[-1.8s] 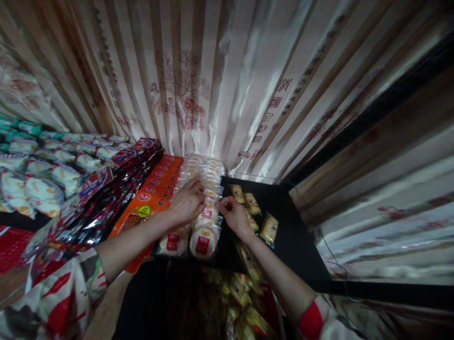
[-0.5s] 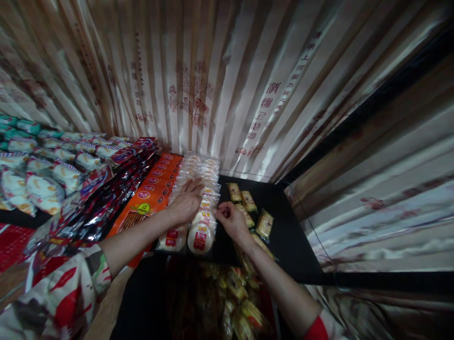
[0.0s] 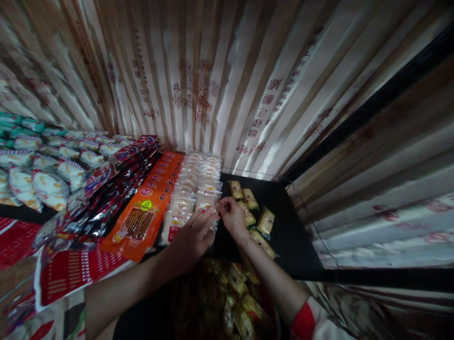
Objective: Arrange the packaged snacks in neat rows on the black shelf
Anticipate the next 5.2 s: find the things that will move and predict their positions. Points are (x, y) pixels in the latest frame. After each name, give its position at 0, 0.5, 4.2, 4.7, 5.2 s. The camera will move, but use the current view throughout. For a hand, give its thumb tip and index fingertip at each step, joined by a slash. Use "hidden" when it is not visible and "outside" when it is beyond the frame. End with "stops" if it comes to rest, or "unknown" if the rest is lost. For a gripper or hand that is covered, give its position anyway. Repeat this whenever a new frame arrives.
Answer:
right hand: (216, 203)/(220, 206) (216, 215)/(219, 215) (232, 259)/(236, 254) (235, 280)/(238, 272) (228, 279)/(231, 271)

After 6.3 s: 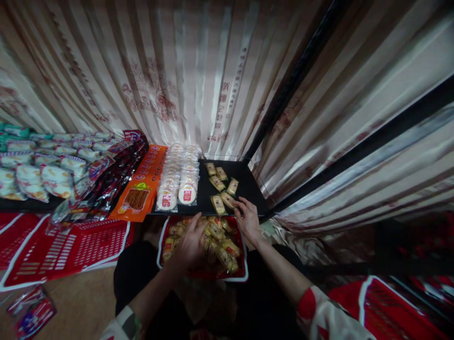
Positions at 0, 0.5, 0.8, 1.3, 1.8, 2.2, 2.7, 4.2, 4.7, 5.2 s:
small gold snack packet: (218, 204) (217, 203) (217, 202) (215, 202) (216, 203) (217, 204) (218, 200) (209, 154) (202, 155) (202, 154)
left hand: (200, 234)/(207, 222) (221, 221)/(225, 210) (224, 217)/(225, 210) (219, 218)/(221, 209) (220, 217)/(221, 210) (221, 217)/(220, 208) (222, 215)/(223, 204) (214, 158)/(215, 155) (209, 158)/(208, 158) (210, 157)/(209, 157)
right hand: (236, 209)/(233, 204) (234, 212)/(230, 204) (234, 213)/(229, 204) (229, 214)/(227, 205) (228, 213)/(227, 204) (232, 202)/(227, 199) (211, 180)/(210, 174) (212, 161)/(212, 160) (207, 161)/(206, 160) (208, 161)/(206, 160)

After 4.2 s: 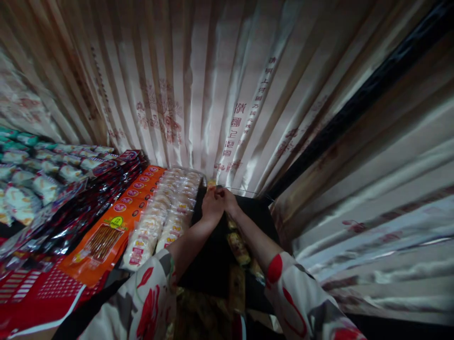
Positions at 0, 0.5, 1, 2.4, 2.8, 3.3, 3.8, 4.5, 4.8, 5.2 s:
small gold snack packet: hidden hidden hidden (219, 209) (219, 203) (207, 186) (205, 185) (204, 183) (200, 184) (200, 184)
left hand: (215, 197)/(217, 191) (211, 191)/(210, 190) (211, 191)/(211, 190) (217, 211)/(214, 206) (213, 211)/(209, 202) (209, 197)/(207, 193) (207, 195)/(206, 192) (206, 195)/(206, 190) (208, 203)/(209, 198) (203, 228)/(207, 223)
right hand: (214, 197)/(215, 194) (210, 193)/(208, 191) (210, 193)/(208, 191) (223, 208)/(219, 210) (217, 210)/(216, 205) (207, 192)/(206, 189) (206, 188)/(205, 185) (206, 189)/(207, 187) (209, 195)/(210, 192) (211, 216)/(210, 209)

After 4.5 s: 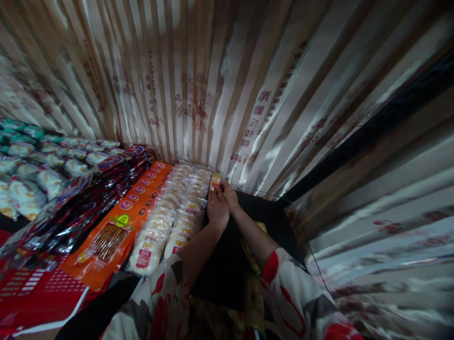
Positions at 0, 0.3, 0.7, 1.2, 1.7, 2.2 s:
left hand: (219, 194)/(219, 189) (222, 203)/(221, 198) (219, 233)/(223, 226) outside/(67, 336) outside outside
right hand: (218, 187)/(218, 185) (221, 195)/(222, 191) (226, 218)/(224, 210) (110, 309)/(120, 281) (6, 297)/(18, 276) (36, 209)/(53, 195)

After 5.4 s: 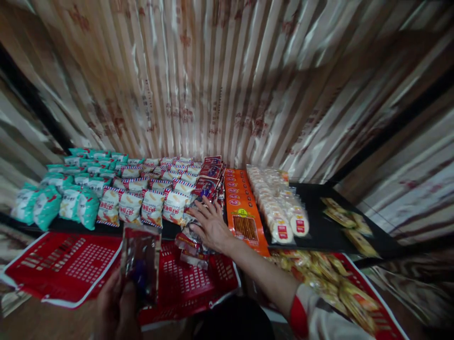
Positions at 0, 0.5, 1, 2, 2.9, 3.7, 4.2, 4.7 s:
red and purple foil snack pouch: (140, 264) (197, 235) (187, 278) (218, 207) (205, 214) (209, 214) (212, 211) (214, 208)
left hand: (136, 274)/(129, 262) (188, 242)/(186, 231) (171, 281)/(175, 250) (201, 245)/(198, 223) (197, 232)/(197, 211) (206, 231)/(203, 209) (209, 225)/(206, 204) (211, 221)/(209, 201)
right hand: (193, 226)/(190, 210) (214, 215)/(216, 208) (212, 288)/(202, 255) (217, 204)/(217, 202) (215, 189)/(217, 192) (217, 174)/(218, 177) (217, 172)/(217, 175) unknown

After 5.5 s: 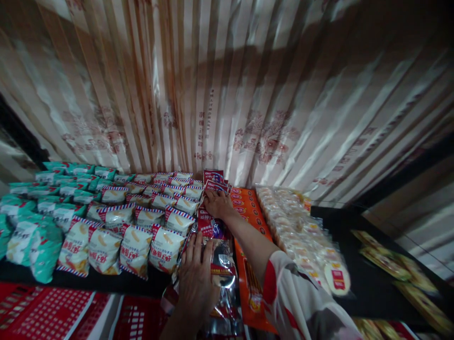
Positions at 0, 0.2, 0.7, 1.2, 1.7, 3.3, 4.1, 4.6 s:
red and purple foil snack pouch: (214, 238) (214, 238) (213, 239) (210, 243) (210, 246) (203, 248) (201, 242) (202, 239)
left hand: (207, 278)/(210, 241) (206, 277)/(209, 241) (205, 279)/(209, 240) (212, 283)/(208, 243) (208, 302)/(203, 252) (183, 294)/(180, 283) (181, 292)/(176, 264) (196, 285)/(192, 264)
right hand: (205, 199)/(205, 192) (204, 200)/(203, 192) (214, 192)/(213, 190) (228, 250)/(223, 237) (223, 248)/(220, 233) (216, 246)/(216, 233) (216, 235)/(216, 223) (218, 223)/(218, 213)

